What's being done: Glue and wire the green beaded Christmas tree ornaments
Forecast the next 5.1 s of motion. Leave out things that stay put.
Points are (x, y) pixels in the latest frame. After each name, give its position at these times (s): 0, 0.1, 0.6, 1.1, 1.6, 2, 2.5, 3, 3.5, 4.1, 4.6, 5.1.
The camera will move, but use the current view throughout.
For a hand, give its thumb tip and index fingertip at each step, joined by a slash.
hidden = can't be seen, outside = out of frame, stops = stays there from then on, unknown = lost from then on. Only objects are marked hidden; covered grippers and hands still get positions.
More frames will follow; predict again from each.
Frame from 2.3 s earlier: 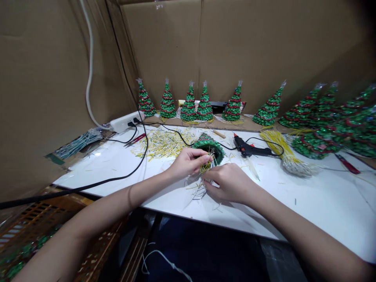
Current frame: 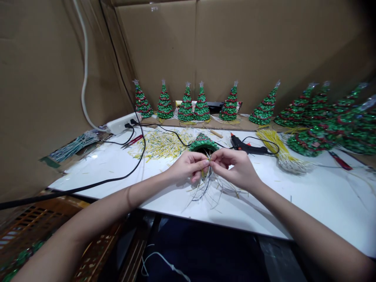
left hand: (213, 163)/(207, 171) (213, 163)/(205, 171) (213, 164)/(207, 172) (213, 163)/(207, 172) (211, 162)/(205, 170) (211, 161)/(206, 169) (208, 159)/(208, 164) (207, 154)/(207, 160) (207, 153)/(206, 158) (206, 153)/(206, 158) stops
right hand: (210, 165)/(210, 165) (211, 163)/(212, 163) (213, 164)/(213, 165) (213, 162)/(215, 162) (213, 163)/(211, 164) (213, 162)/(211, 164) (239, 135)/(240, 135) (230, 149)/(225, 143) (217, 177)/(221, 184) (209, 177)/(212, 180) (223, 175)/(222, 175) (219, 171)/(217, 173)

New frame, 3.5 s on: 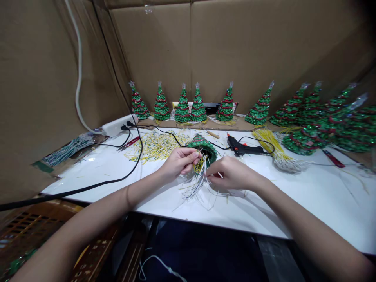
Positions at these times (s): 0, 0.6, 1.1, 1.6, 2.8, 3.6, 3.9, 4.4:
left hand: (202, 154)/(201, 159) (201, 154)/(201, 159) (200, 153)/(200, 158) (199, 152)/(200, 157) (199, 153)/(201, 158) (203, 157)/(200, 165) stops
right hand: (213, 177)/(216, 185) (205, 178)/(209, 181) (219, 175)/(218, 175) (214, 172)/(212, 174) (210, 154)/(210, 159) (198, 162)/(204, 169) (200, 165)/(212, 166) (223, 143)/(224, 152)

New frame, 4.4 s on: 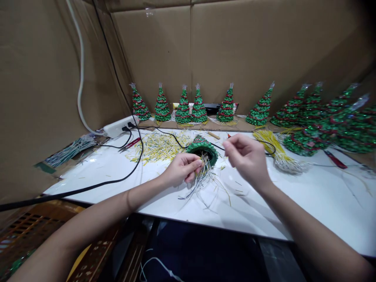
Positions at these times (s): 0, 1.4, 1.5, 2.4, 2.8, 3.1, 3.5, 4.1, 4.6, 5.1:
right hand: (224, 144)/(226, 153) (214, 165)/(210, 168) (212, 163)/(210, 168) (199, 171)/(212, 167) (201, 168)/(213, 166) (207, 156)/(211, 163) (213, 152)/(215, 159) (210, 158)/(211, 164) (223, 146)/(223, 152) (215, 169)/(206, 153)

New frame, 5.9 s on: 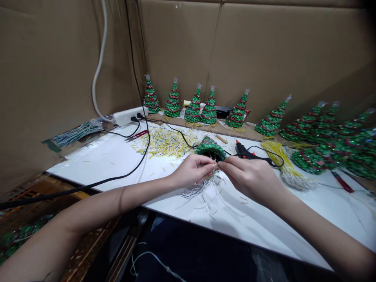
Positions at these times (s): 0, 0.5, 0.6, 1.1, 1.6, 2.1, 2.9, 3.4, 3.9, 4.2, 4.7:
left hand: (220, 167)/(214, 176) (219, 169)/(215, 177) (219, 169)/(216, 177) (214, 177)/(219, 177) (220, 173)/(220, 177) (219, 167)/(218, 172) (218, 170)/(219, 177) (218, 172)/(219, 176) (213, 177)/(218, 179) (220, 175)/(217, 182) (218, 174)/(222, 177)
right hand: (227, 168)/(222, 167) (227, 171)/(225, 173) (226, 171)/(224, 173) (221, 181)/(225, 187) (226, 176)/(224, 178) (223, 166)/(225, 169) (229, 175)/(223, 169) (227, 173)/(223, 173) (220, 177)/(222, 187) (225, 181)/(222, 176) (226, 173)/(226, 181)

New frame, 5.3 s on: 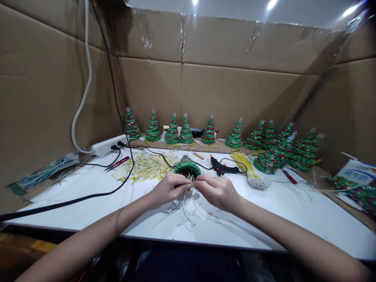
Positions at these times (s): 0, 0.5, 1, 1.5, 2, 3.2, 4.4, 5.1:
right hand: (201, 188)/(195, 186) (194, 188)/(197, 196) (202, 189)/(198, 188) (197, 188)/(200, 194) (197, 193)/(198, 184) (195, 188)/(198, 189) stops

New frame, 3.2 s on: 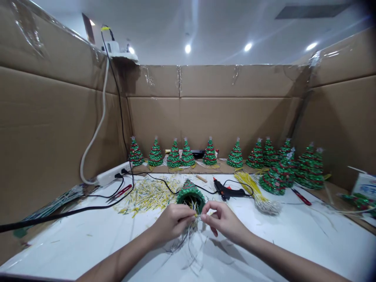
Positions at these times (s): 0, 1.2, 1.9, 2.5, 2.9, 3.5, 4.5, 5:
right hand: (198, 220)/(203, 219) (202, 214)/(206, 218) (202, 215)/(204, 217) (203, 209)/(205, 215) (203, 207)/(206, 213) (204, 214)/(204, 214) (202, 225)/(197, 226) (203, 223)/(199, 224)

